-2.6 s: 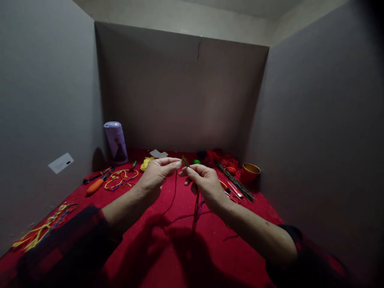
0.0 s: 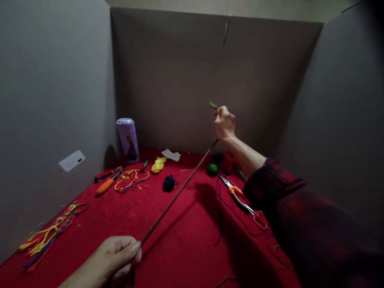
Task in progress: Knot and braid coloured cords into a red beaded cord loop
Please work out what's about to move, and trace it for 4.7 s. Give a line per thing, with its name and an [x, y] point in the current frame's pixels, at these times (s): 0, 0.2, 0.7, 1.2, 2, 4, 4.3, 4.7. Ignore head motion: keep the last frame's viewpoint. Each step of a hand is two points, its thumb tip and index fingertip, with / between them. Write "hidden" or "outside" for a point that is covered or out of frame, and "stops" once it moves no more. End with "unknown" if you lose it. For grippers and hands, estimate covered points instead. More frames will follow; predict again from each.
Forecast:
green cord: [180, 190] [176, 205] [178, 213] [177, 217] [173, 224] stops
red beaded cord: [180, 192] [177, 204] [181, 202] [180, 204] [181, 207] hidden [180, 206] [179, 208]
red-handled scissors: [255, 216] [255, 216] [255, 216] [255, 216] [255, 216] [267, 220] [272, 248] outside
right hand: [217, 113]/[214, 115] [195, 142]/[196, 141] [167, 276]/[151, 260] [179, 256]/[169, 258] unknown

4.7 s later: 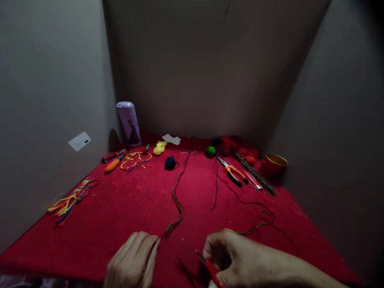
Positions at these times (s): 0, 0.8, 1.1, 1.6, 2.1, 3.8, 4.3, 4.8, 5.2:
green cord: [175, 193] [175, 193] [175, 193] [175, 193] [175, 193] [167, 206] [172, 189] [174, 191] [175, 199]
red beaded cord: [179, 180] [175, 185] [176, 185] [176, 185] [177, 183] [167, 201] [174, 182] [174, 184] [175, 192]
red-handled scissors: [210, 267] [180, 267] [180, 262] [181, 260] [188, 274] hidden [199, 226] [203, 202] [200, 206]
left hand: [152, 248]/[160, 241] [145, 263]/[158, 256] [147, 262]/[158, 254] [148, 263]/[158, 255] [141, 257]/[150, 249] [190, 159]/[188, 157] [190, 148]/[187, 148] [183, 159]/[177, 160] [178, 169]/[177, 180]
right hand: outside/[211, 270] outside/[187, 283] [173, 284]/[186, 275] [177, 285]/[187, 271] outside/[197, 286] unknown

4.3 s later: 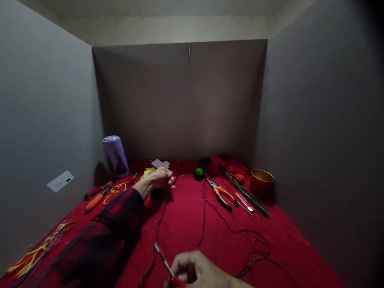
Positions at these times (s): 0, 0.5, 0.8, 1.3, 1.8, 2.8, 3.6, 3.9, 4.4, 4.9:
green cord: [159, 224] [158, 228] [155, 240] [163, 229] [169, 225] [145, 223] [122, 179] [116, 166] [120, 196] [120, 196]
red beaded cord: [162, 214] [159, 218] [158, 229] [168, 222] [172, 222] [164, 213] [165, 233] [165, 234] [172, 228] [163, 238]
red-handled scissors: [172, 277] [176, 246] [177, 250] [177, 245] [178, 237] stops
short pale thread: hidden hidden [166, 190] [163, 194] [165, 196] [153, 209] [168, 211] [170, 211] [169, 212] [172, 213]
left hand: [175, 175]/[171, 176] [165, 190]/[159, 191] [157, 202]/[156, 215] [163, 226]/[163, 233] [165, 232]/[168, 236] [126, 198]/[126, 199] unknown
right hand: outside/[170, 282] [196, 257]/[183, 253] [198, 247]/[185, 238] [164, 212]/[165, 239] [169, 219]/[176, 227] [183, 211]/[190, 217] [184, 214]/[189, 218] [183, 214]/[188, 219] [172, 223]/[176, 229] [159, 267]/[159, 270]

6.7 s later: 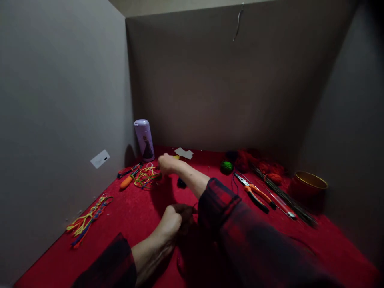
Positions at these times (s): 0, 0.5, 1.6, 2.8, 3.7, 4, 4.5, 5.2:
red beaded cord: [180, 266] [199, 269] [204, 270] [203, 269] [203, 268] [202, 270] [200, 269] [202, 265]
red-handled scissors: [229, 232] [229, 232] [229, 232] [263, 192] [279, 171] [286, 161] [228, 239] [229, 235]
left hand: [198, 212]/[191, 217] [192, 198]/[190, 199] [212, 216]/[209, 225] [208, 211]/[203, 219] [204, 208]/[202, 216] [203, 207]/[201, 215] [203, 207]/[200, 214] [207, 215]/[207, 222]
right hand: [160, 164]/[158, 164] [206, 185]/[203, 188] [233, 201]/[231, 208] [261, 189]/[260, 185] unknown

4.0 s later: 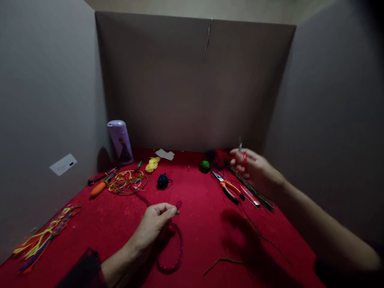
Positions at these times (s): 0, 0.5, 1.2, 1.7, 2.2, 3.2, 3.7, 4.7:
red beaded cord: [176, 267] [173, 266] [174, 262] [177, 263] [177, 262] [180, 243] [183, 238] [183, 234]
red-handled scissors: [242, 158] [194, 231] [197, 228] [198, 228] [204, 220] [209, 213] [212, 210] [212, 210]
left hand: [178, 205]/[178, 214] [178, 205]/[176, 213] [182, 213]/[182, 220] [183, 216]/[183, 225] [181, 195]/[180, 204] [190, 214]/[187, 224] stops
right hand: [234, 155]/[231, 155] [191, 229]/[182, 236] [196, 221]/[183, 229] [199, 220]/[194, 227] [192, 228]/[197, 217] [190, 211]/[190, 213] [194, 205]/[194, 211] [192, 212]/[190, 210]

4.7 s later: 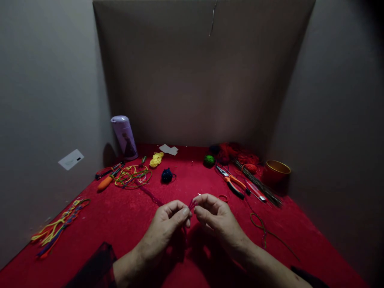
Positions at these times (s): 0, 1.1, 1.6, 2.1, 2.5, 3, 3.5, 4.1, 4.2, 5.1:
red beaded cord: [186, 228] [192, 177] [193, 176] [176, 195] [184, 205] [188, 212] [188, 221] [196, 218] [195, 217] [190, 221]
red-handled scissors: [220, 198] [220, 198] [220, 198] [220, 198] [220, 198] [220, 198] [220, 198] [219, 204] [230, 204] [194, 236]
left hand: [191, 209]/[189, 220] [138, 180]/[134, 188] [123, 191]/[126, 185] [102, 176]/[115, 186] [175, 198]/[175, 198] [179, 203]/[180, 203] [187, 215]/[189, 221] [184, 206]/[181, 213] [183, 207]/[180, 213] [176, 202]/[175, 210]
right hand: [194, 207]/[193, 205] [286, 162]/[297, 165] [283, 154]/[289, 155] [238, 159]/[238, 164] [186, 218]/[183, 193] [202, 192]/[186, 205] [191, 205]/[196, 219] [231, 203]/[224, 201] [236, 201]/[233, 203] [201, 224]/[186, 237]

